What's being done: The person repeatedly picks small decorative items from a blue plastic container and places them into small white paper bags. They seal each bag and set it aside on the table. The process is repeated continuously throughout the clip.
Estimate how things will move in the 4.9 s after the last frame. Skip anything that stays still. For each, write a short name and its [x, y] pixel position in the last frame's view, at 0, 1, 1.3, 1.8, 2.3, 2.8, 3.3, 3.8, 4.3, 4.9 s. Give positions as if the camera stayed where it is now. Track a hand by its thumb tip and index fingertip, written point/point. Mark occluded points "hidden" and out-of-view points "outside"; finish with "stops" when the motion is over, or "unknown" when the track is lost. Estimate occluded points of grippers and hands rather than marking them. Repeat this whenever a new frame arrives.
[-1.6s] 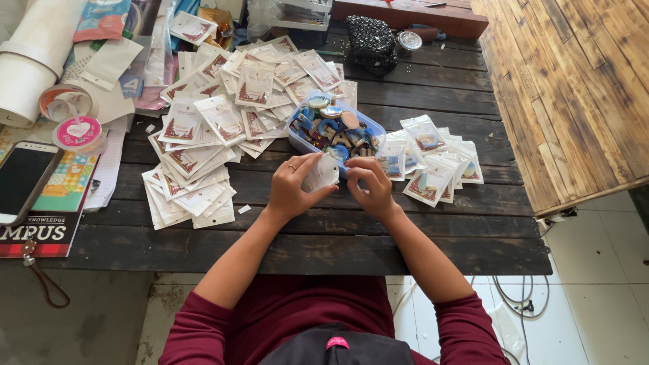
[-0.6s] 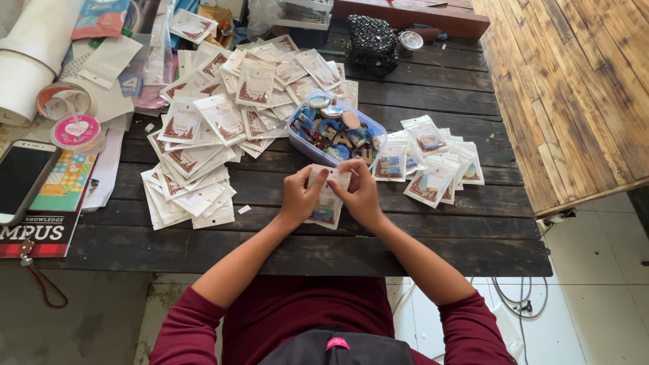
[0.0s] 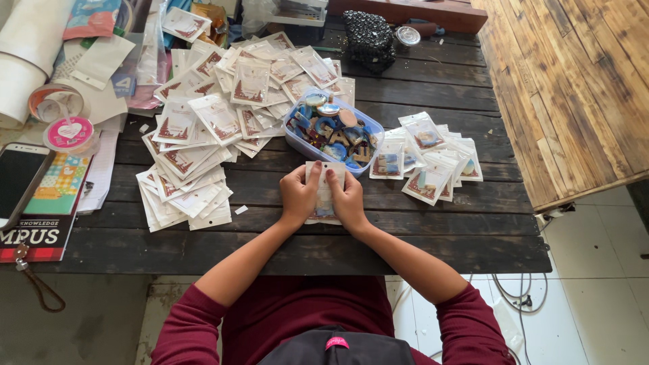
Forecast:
small white printed bag: [324, 192] [328, 195] [330, 195] [337, 186] [322, 171] [324, 171] [321, 170] [331, 163] [422, 116] [407, 136]
left hand: [318, 164]/[316, 183] [308, 165]/[317, 187] [319, 167]/[322, 185] [343, 201]/[345, 169] [325, 181]/[319, 146] [307, 171]/[319, 147] [303, 165]/[315, 147] [309, 163]/[310, 147] [312, 165]/[308, 148] [293, 157]/[297, 145]
right hand: [328, 170]/[327, 182] [345, 169]/[332, 176] [347, 169]/[335, 180] [356, 163]/[345, 173] [333, 178]/[338, 149] [319, 200]/[343, 151] [321, 190]/[336, 149] [330, 178]/[344, 145] [412, 133]/[438, 118] [412, 141]/[417, 129]

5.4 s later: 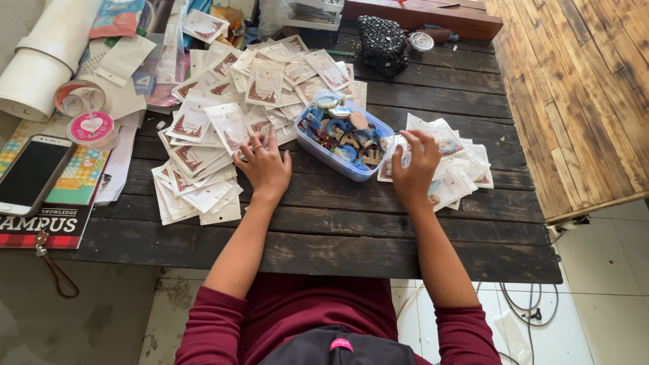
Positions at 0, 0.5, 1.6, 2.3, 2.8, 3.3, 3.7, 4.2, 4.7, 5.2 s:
small white printed bag: [266, 127] [277, 141] [337, 168] [332, 173] [336, 175] [334, 178] [330, 168] stops
small white printed bag: [229, 127] [239, 140] [245, 150] stops
left hand: [285, 154]/[271, 131] [291, 158]/[278, 146] [343, 181]/[331, 155] [345, 190]/[337, 153] [346, 186]/[340, 159] [350, 189]/[342, 162] [341, 179]/[329, 149] stops
right hand: [398, 146]/[400, 133] [379, 154]/[377, 142] [360, 167]/[367, 149] [347, 175]/[352, 156] [340, 185]/[336, 174] [344, 189]/[346, 184] [378, 154]/[373, 151] [370, 160]/[372, 162] [360, 166]/[366, 168] [352, 171]/[358, 163]

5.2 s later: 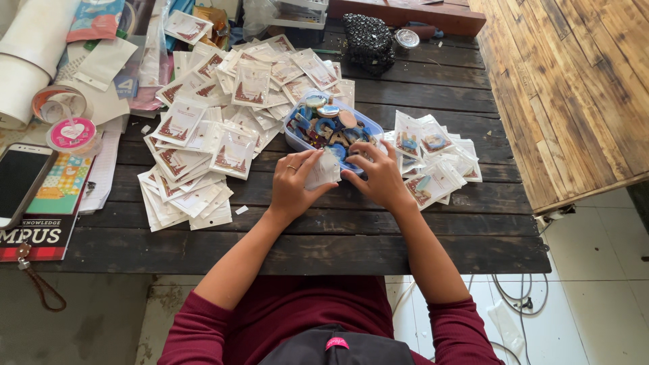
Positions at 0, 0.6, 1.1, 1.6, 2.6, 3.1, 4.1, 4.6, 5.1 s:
small white printed bag: [322, 169] [322, 169] [322, 169] [323, 172] [328, 182] [324, 174] [331, 189] [329, 193] [329, 194]
blue wooden letter piece: [355, 158] [363, 150] [340, 155] [331, 168] hidden hidden [329, 199] stops
left hand: [335, 183]/[322, 149] [336, 185]/[322, 150] [335, 182]/[320, 148] [338, 185]/[324, 152] [341, 196]/[332, 157] [338, 186]/[323, 152] [327, 171]/[320, 188] [320, 168]/[316, 191] [315, 166]/[316, 192]
right hand: [343, 170]/[348, 161] [364, 149]/[362, 145] [348, 163]/[346, 164] [339, 173]/[337, 172] [327, 203]/[327, 174] [327, 181]/[344, 161] [336, 172]/[338, 178] [332, 175]/[332, 180] [341, 170]/[333, 173]

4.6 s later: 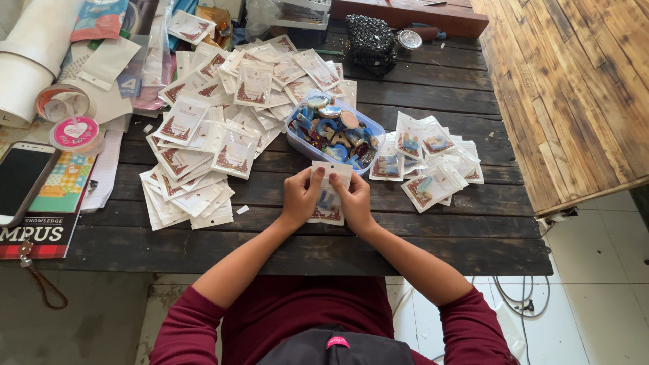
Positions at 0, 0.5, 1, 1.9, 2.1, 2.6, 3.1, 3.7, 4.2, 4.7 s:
small white printed bag: [330, 193] [329, 193] [330, 194] [330, 193] [331, 194] [319, 178] [431, 132] [423, 139] [419, 143] [419, 143]
small white printed bag: [235, 151] [235, 151] [235, 151] [235, 151] [235, 151] [235, 151] [235, 151] [235, 151] [246, 141] [250, 142]
blue wooden letter piece: [328, 201] [330, 199] [330, 199] [329, 201] [329, 203] [319, 187] hidden hidden hidden hidden
left hand: [320, 167]/[316, 190] [316, 166]/[316, 192] [315, 166]/[317, 191] [317, 168]/[310, 192] [318, 172]/[310, 195] [291, 159]/[302, 179] [298, 159]/[313, 165] [271, 145]/[271, 132] [264, 148]/[240, 126] [269, 151]/[247, 126]
right hand: [332, 175]/[333, 180] [342, 170]/[334, 173] [346, 169]/[336, 174] [350, 170]/[337, 182] [351, 171]/[338, 185] [314, 197]/[323, 173] [425, 137]/[440, 132] [418, 142]/[426, 138] [389, 142]/[395, 129] [376, 146]/[379, 136]

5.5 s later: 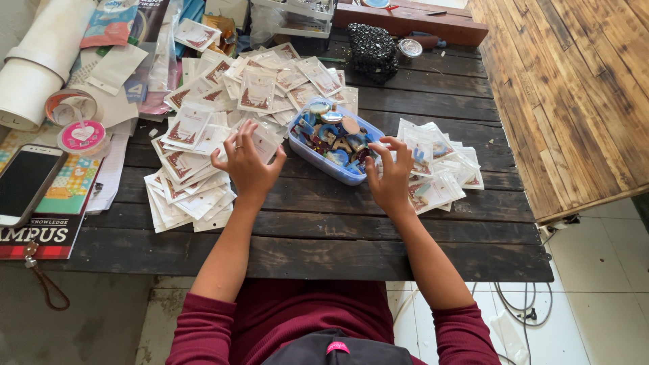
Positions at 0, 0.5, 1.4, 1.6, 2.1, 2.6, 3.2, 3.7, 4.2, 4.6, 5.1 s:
small white printed bag: [260, 141] [323, 176] [321, 178] [321, 178] [323, 179] [322, 181] [324, 186] [328, 186] [329, 186] [324, 177] [322, 178]
left hand: [278, 149]/[256, 126] [338, 191]/[327, 163] [341, 190]/[332, 170] [340, 190]/[332, 168] [341, 193]/[328, 168] [340, 194]/[329, 167] [342, 200]/[334, 172] [343, 194]/[334, 174] [346, 193]/[337, 175] [338, 185]/[327, 167] [338, 185]/[326, 167]
right hand: [369, 157]/[370, 147] [350, 174]/[343, 160] [345, 176]/[339, 168] [346, 176]/[339, 168] [343, 178]/[337, 167] [342, 181]/[335, 169] [343, 184]/[331, 182] [346, 182]/[336, 182] [352, 176]/[340, 179] [351, 164]/[345, 154] [345, 158]/[344, 146]

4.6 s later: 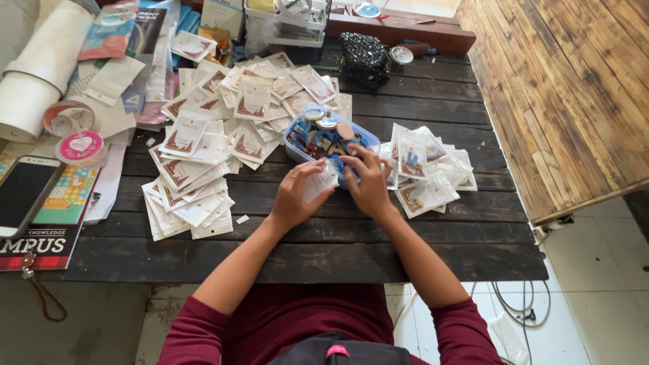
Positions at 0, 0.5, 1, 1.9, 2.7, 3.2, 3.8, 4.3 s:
blue wooden letter piece: hidden [345, 153] [349, 147] [329, 169] [320, 193] [315, 206] stops
left hand: [334, 189]/[322, 171] [334, 189]/[322, 172] [334, 188]/[320, 170] [333, 188]/[319, 169] [328, 183]/[313, 168] [322, 181]/[303, 158] [314, 172]/[306, 188] [307, 169]/[309, 190]
right hand: [346, 168]/[340, 159] [340, 162]/[339, 151] [345, 156]/[351, 141] [333, 175]/[334, 170] [328, 180]/[326, 172] [328, 177]/[328, 171] [317, 178]/[316, 177] [331, 176]/[323, 172]

